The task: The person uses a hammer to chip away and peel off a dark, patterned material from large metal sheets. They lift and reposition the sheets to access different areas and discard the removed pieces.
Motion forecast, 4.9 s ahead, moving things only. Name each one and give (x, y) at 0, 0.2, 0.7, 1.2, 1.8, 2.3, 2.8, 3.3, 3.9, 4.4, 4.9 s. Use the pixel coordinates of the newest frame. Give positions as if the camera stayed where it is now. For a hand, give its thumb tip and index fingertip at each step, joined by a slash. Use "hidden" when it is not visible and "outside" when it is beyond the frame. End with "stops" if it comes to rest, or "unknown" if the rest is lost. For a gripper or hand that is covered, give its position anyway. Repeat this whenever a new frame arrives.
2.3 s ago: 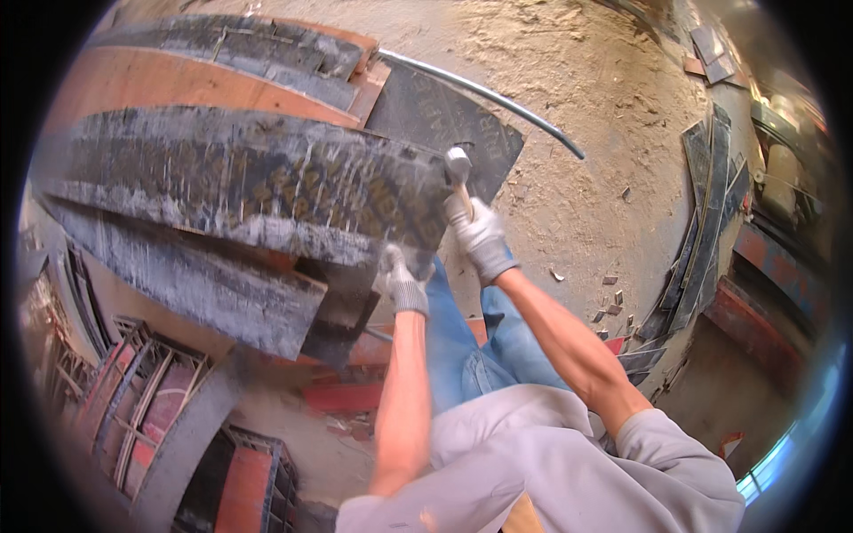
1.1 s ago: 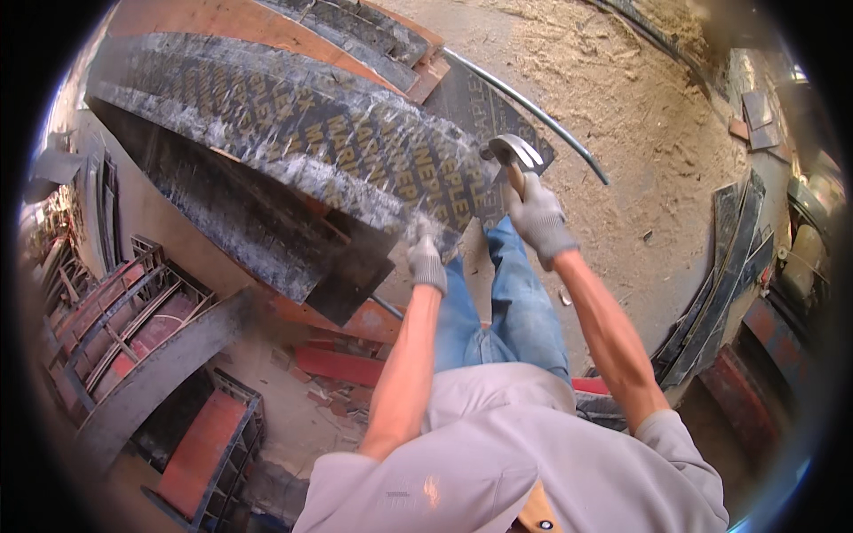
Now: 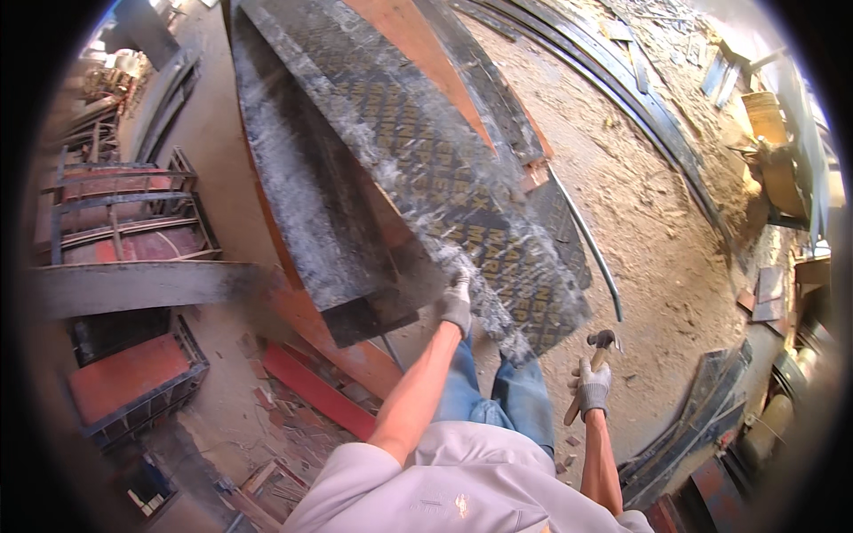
claw hammer with wooden handle: (596, 362) (600, 310) (513, 212) (517, 241) (550, 243) (541, 256) (557, 243) (589, 238) (632, 301) (526, 269) (510, 277)
long dark sheet with yellow lettering: (407, 153) (424, 177) (422, 176) (422, 175) (421, 176) (416, 179) (410, 162) (417, 159) (456, 181) (459, 177) (460, 175)
left hand: (460, 270)/(465, 282) (452, 282)/(452, 290) (457, 287)/(457, 303) (457, 291)/(456, 305) (454, 289)/(454, 306) (454, 295)/(452, 313) (457, 297)/(458, 304) (487, 315)/(493, 321) (474, 262)/(479, 265) (460, 255)/(485, 264) (468, 252)/(484, 285)
right hand: (583, 354)/(586, 358) (586, 318)/(588, 317) (511, 233)/(524, 232) (507, 255)/(514, 261) (541, 260)/(551, 254) (528, 266)/(539, 259) (547, 257)/(552, 260) (579, 247)/(582, 256) (618, 304)/(613, 311) (516, 289)/(529, 285) (494, 292)/(504, 294)

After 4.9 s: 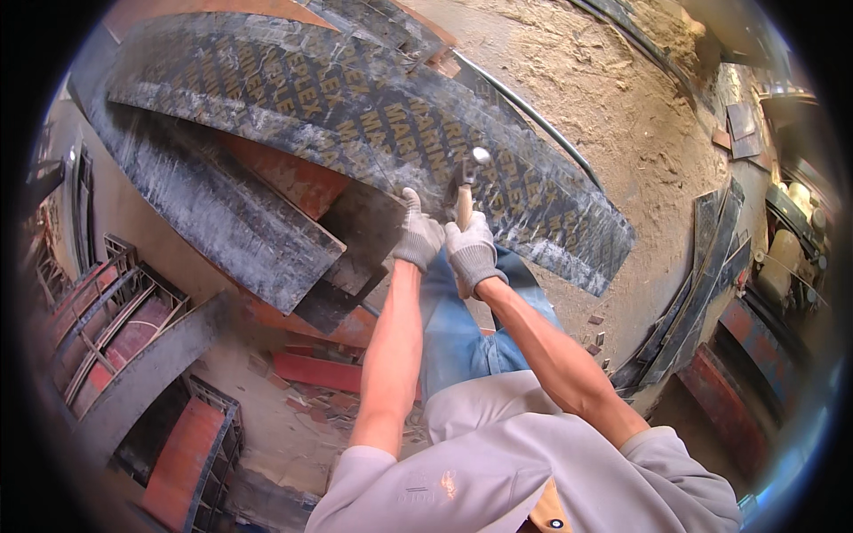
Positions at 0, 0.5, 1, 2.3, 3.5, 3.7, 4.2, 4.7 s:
claw hammer with wooden handle: (464, 200) (449, 208) (462, 214) (503, 247) (472, 243) (479, 246) (482, 249) (482, 235)
left hand: (406, 191)/(438, 219) (397, 174)/(402, 210) (401, 171)/(423, 208) (397, 183)/(424, 197) (394, 190)/(436, 198) (391, 191)/(434, 197) (399, 189)/(432, 193) (400, 191)/(429, 204)
right hand: (451, 224)/(464, 220) (422, 215)/(423, 227) (442, 207)/(434, 220) (487, 268)/(498, 265) (478, 258)/(491, 246) (487, 266)/(497, 257) (485, 271)/(496, 261) (478, 252)/(482, 257)

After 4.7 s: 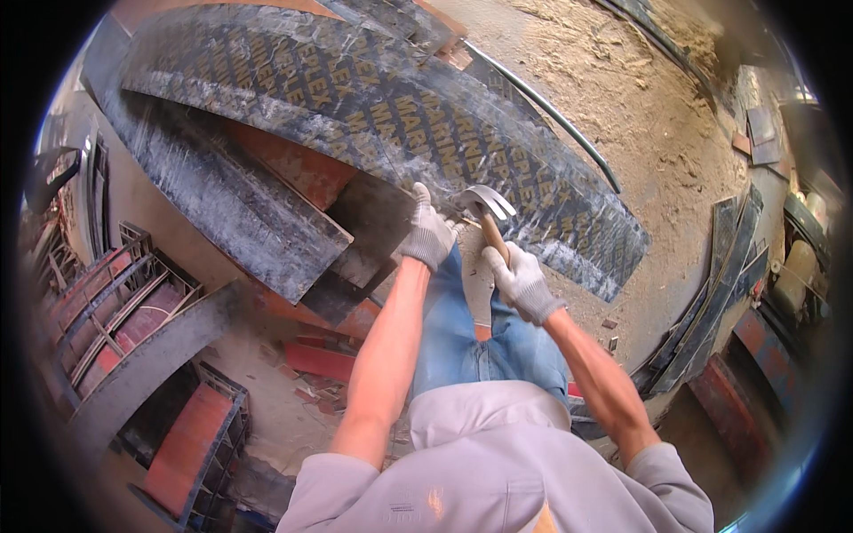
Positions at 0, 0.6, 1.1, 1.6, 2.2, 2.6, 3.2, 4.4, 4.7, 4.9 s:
claw hammer with wooden handle: (492, 231) (465, 205) (499, 255) (487, 240) (495, 247) (522, 241) (652, 250) (694, 221) (637, 185) (617, 161)
long dark sheet with yellow lettering: (373, 109) (373, 111) (371, 114) (372, 114) (383, 111) (393, 115) (413, 77) (415, 46) (443, 68) (426, 69)
left hand: (410, 184)/(441, 198) (406, 188)/(442, 190) (406, 193)/(452, 196) (410, 194)/(452, 202) (413, 192)/(445, 202) (437, 195)/(450, 210) (519, 150)/(491, 184) (559, 98)/(524, 117) (549, 79)/(516, 87) (507, 83)/(491, 97)
right hand: (486, 249)/(492, 254) (473, 233)/(496, 231) (497, 271)/(506, 262) (503, 269)/(507, 253) (494, 273)/(500, 259) (508, 259)/(505, 260) (661, 310)/(647, 280) (726, 209)/(713, 214) (661, 148)/(650, 166) (631, 120)/(622, 141)

